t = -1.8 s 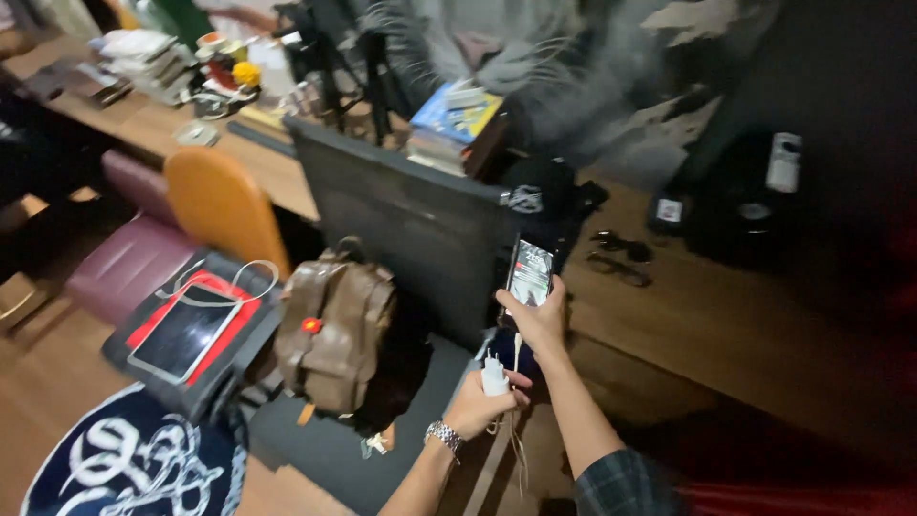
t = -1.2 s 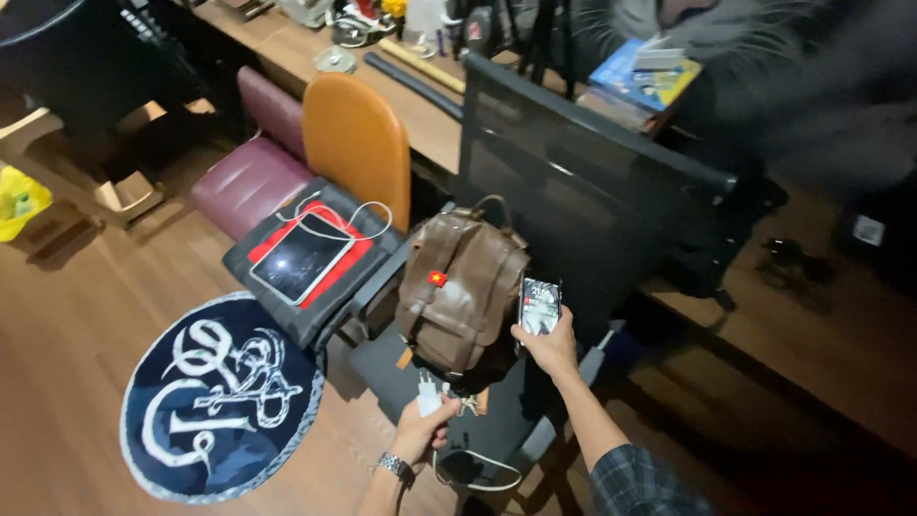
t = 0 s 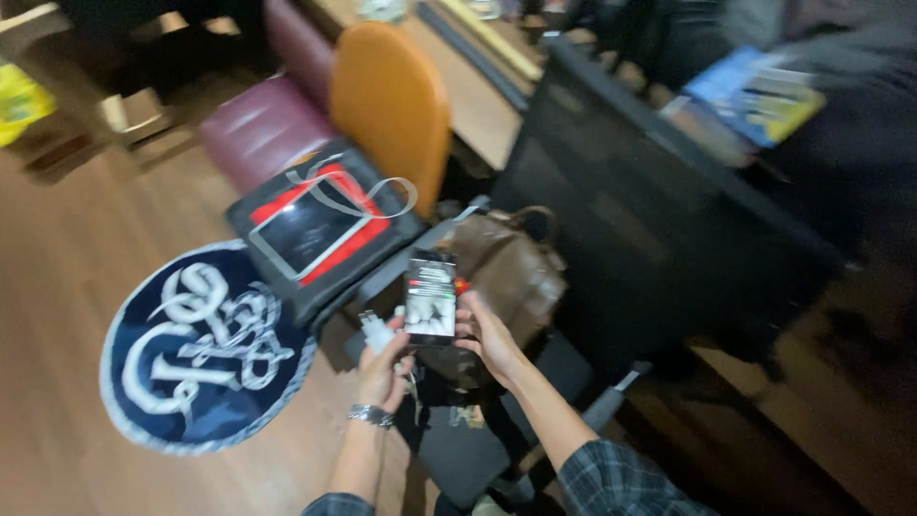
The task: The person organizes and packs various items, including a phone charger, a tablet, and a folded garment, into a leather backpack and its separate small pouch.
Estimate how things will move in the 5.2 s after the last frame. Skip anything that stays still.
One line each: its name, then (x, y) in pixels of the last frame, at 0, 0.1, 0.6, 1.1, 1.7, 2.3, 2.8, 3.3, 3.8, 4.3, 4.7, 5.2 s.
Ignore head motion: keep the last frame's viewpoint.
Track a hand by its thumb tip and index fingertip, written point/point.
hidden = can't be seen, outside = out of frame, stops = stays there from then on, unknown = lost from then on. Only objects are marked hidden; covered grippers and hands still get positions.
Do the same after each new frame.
black smartphone: (431, 298) (452, 284) (523, 259) (469, 258) (267, 246) (250, 246) (284, 228) stops
white charger plug: (377, 333) (392, 321) (445, 290) (398, 286) (225, 276) (230, 268) (268, 244) (267, 248) (198, 206) (86, 239) (30, 149) (74, 173)
off-white charger cable: (411, 387) (436, 377) (477, 359) (438, 354) (299, 325) (279, 317) (291, 305) (285, 304) (241, 246) (113, 175) (100, 190) (101, 148)
dark-framed eyeglasses: (862, 370) (862, 370) (862, 370) (855, 387) (547, 318) (362, 240) (318, 238) stops
left hand: (411, 332)/(405, 320) (424, 322)/(419, 308) (470, 295)/(467, 283) (422, 292)/(426, 281) (244, 279)/(255, 269) (248, 271)/(255, 264) (287, 249)/(288, 245) (282, 255)/(281, 255) (204, 202)/(207, 207) (99, 181)/(130, 199) outside/(10, 129) (57, 102)/(85, 133)
right hand: (469, 293)/(457, 299) (518, 316)/(504, 311) (904, 385)/(901, 383) (847, 407)/(847, 412) (514, 320)/(525, 318) (335, 246)/(355, 251) (319, 248)/(342, 250) (280, 276)/(302, 273) (236, 247)/(232, 254) (116, 166)/(108, 160) (149, 235)/(143, 224) (130, 184)/(134, 200)

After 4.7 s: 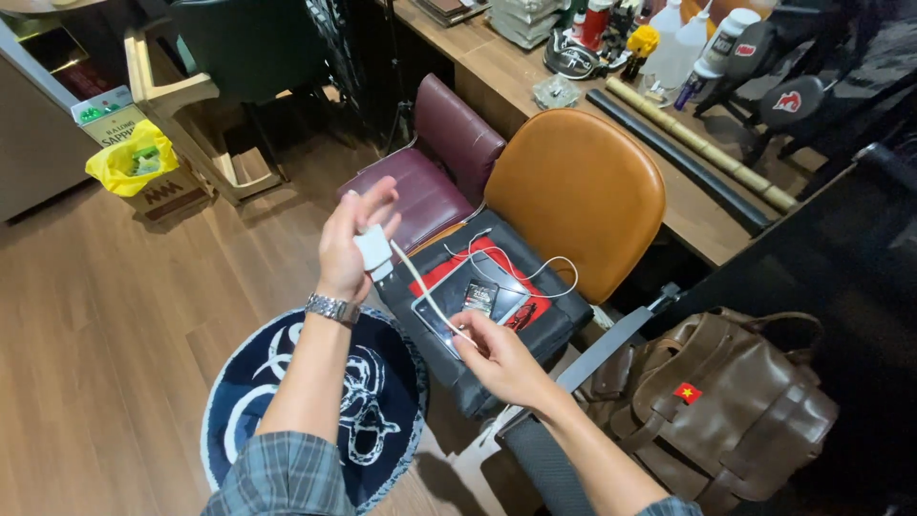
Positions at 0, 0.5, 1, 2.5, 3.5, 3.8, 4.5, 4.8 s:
white charger plug: (374, 251) (440, 284) (463, 301) (511, 346) (539, 315) (559, 350) (583, 364) (594, 370)
off-white charger cable: (427, 294) (466, 257) (485, 246) (559, 304) (572, 273) (601, 311) (615, 359) (636, 347)
left hand: (353, 192)/(361, 231) (440, 209)/(460, 242) (464, 209)/(475, 262) (542, 277)/(538, 314) (540, 253)/(556, 281) (572, 290)/(582, 317) (602, 326)/(603, 353) (631, 308)/(626, 350)
right hand: (458, 342)/(448, 328) (486, 296)/(476, 311) (512, 303)/(515, 330) (606, 310)/(585, 307) (587, 372)/(576, 361) (596, 337)/(596, 320) (684, 284)/(687, 282) (698, 313)/(696, 299)

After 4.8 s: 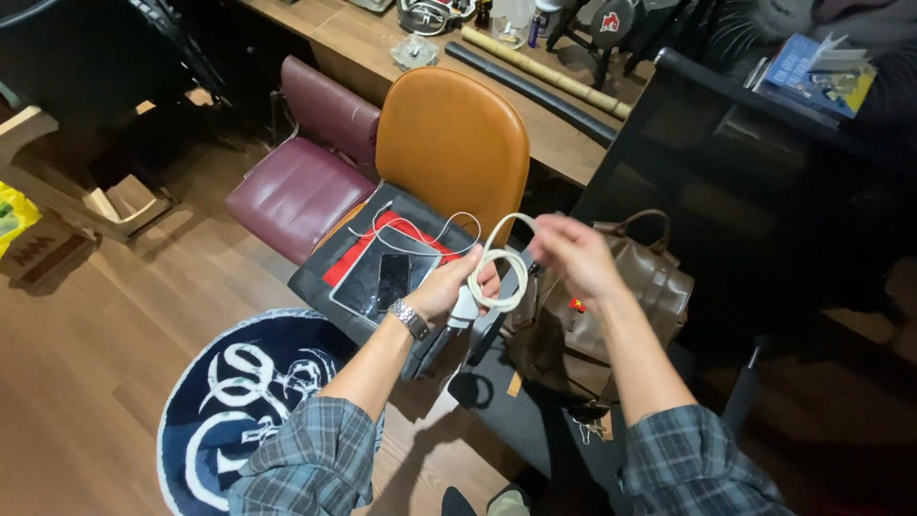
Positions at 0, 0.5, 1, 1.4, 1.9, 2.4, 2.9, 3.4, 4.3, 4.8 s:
white charger plug: (464, 307) (494, 292) (519, 280) (486, 363) (497, 389) (539, 384) (547, 376) (541, 367) hidden hidden
off-white charger cable: (497, 277) (530, 244) (538, 249) (503, 331) (507, 354) (547, 360) (556, 345) (565, 352) (577, 337) (575, 343)
brown leather backpack: (609, 312) (609, 312) (609, 312) (609, 312) (605, 318) (662, 335) stops
left hand: (483, 245)/(487, 282) (522, 227)/(516, 253) (530, 232)/(534, 253) (512, 318)/(509, 335) (524, 349)/(520, 351) (560, 343)/(559, 352) (570, 339)/(567, 344) (569, 332)/(565, 351) (562, 358)/(571, 343) (558, 357)/(564, 357)
right hand: (541, 234)/(539, 222) (521, 267)/(517, 263) (564, 239)/(549, 251) (586, 335)/(590, 343) (655, 337)/(665, 331) (723, 326)/(735, 320) (561, 392)/(561, 385) (573, 336)/(560, 339) (580, 347)/(576, 348) (585, 341)/(579, 360)

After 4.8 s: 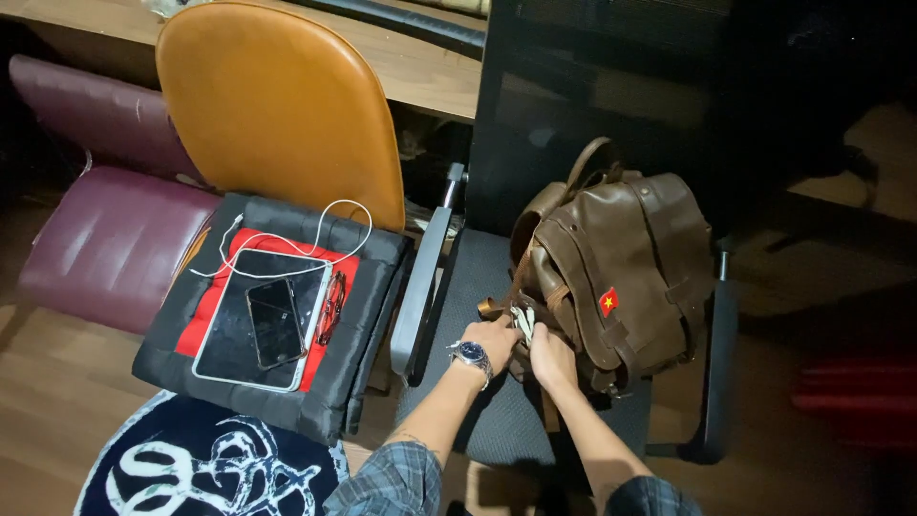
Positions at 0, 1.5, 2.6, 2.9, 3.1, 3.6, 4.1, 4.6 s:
white charger plug: hidden (508, 377) (521, 395) stops
thin white cable: (294, 249) (294, 249) (294, 249) (303, 223) (269, 222) (113, 217) outside (394, 201)
left hand: (509, 345)/(516, 341) (487, 325)/(497, 319) (307, 273)/(305, 268) (291, 242)/(299, 235) (271, 242)/(275, 222) (208, 289)/(96, 263) (172, 260)/(153, 321) (122, 325)/(196, 358)
right hand: (534, 321)/(534, 341) (507, 390)/(511, 379) (456, 363)/(473, 374) (421, 315)/(423, 311) (366, 280)/(385, 235) (163, 245)/(154, 206) outside (575, 92)/(546, 1)

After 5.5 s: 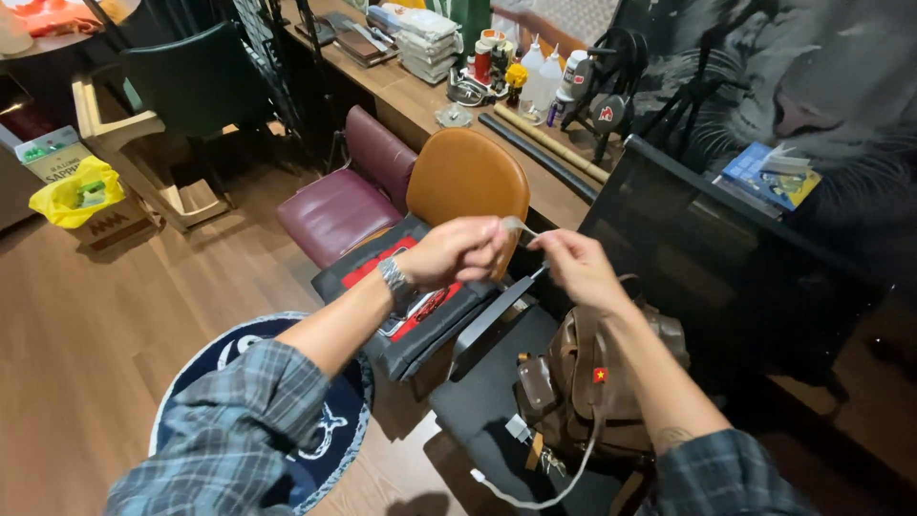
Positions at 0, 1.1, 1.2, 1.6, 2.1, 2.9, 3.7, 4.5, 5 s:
thin white cable: (527, 232) (550, 311) (550, 306) (540, 301) (487, 261) (539, 292) (532, 254) (532, 295) (546, 333)
left hand: (496, 222)/(495, 251) (549, 301)/(534, 329) (545, 286)/(532, 315) (521, 263)/(521, 292) (461, 226)/(455, 256) (519, 258)/(514, 289) (498, 231)/(519, 255) (514, 264)/(530, 284) (535, 283)/(533, 318)
right hand: (546, 237)/(532, 245) (558, 312)/(549, 305) (554, 294)/(538, 277) (546, 282)/(531, 270) (575, 340)/(567, 333) (529, 320)/(524, 320) (555, 308)/(552, 293) (517, 302)/(521, 289) (602, 247)/(609, 229)

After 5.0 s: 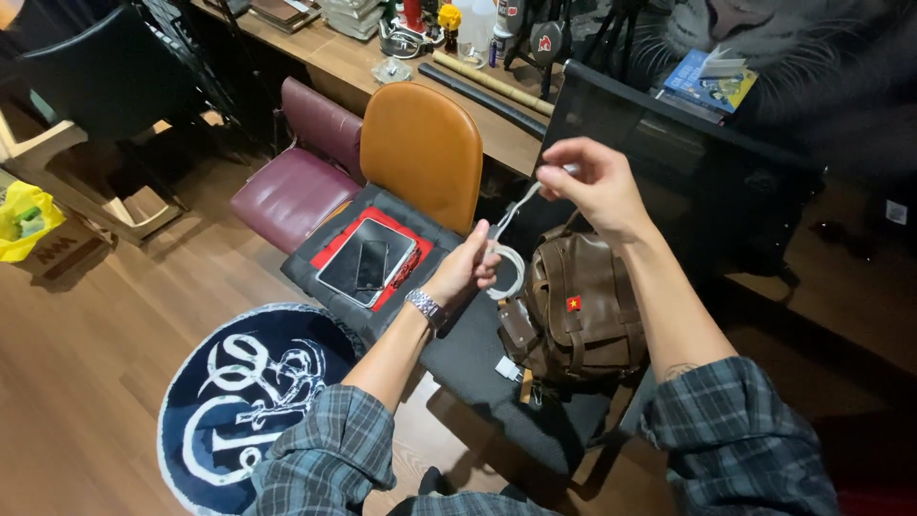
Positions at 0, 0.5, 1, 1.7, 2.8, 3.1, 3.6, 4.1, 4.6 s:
thin white cable: (503, 267) (527, 244) (543, 254) (533, 237) (522, 297) (515, 346) (525, 301) (526, 302) (525, 309)
left hand: (487, 221)/(491, 256) (503, 211)/(498, 251) (525, 225)/(526, 256) (513, 233)/(524, 240) (504, 302)/(501, 309) (500, 297)/(503, 317) (504, 298)/(514, 299) (509, 326)/(524, 313) (511, 334)/(519, 334)
right hand: (539, 171)/(543, 152) (542, 239)/(534, 231) (557, 250)/(547, 256) (554, 247)/(551, 239) (528, 298)/(522, 306) (518, 348)/(517, 360) (525, 310)/(528, 309) (526, 309)/(527, 309) (528, 316)/(528, 320)

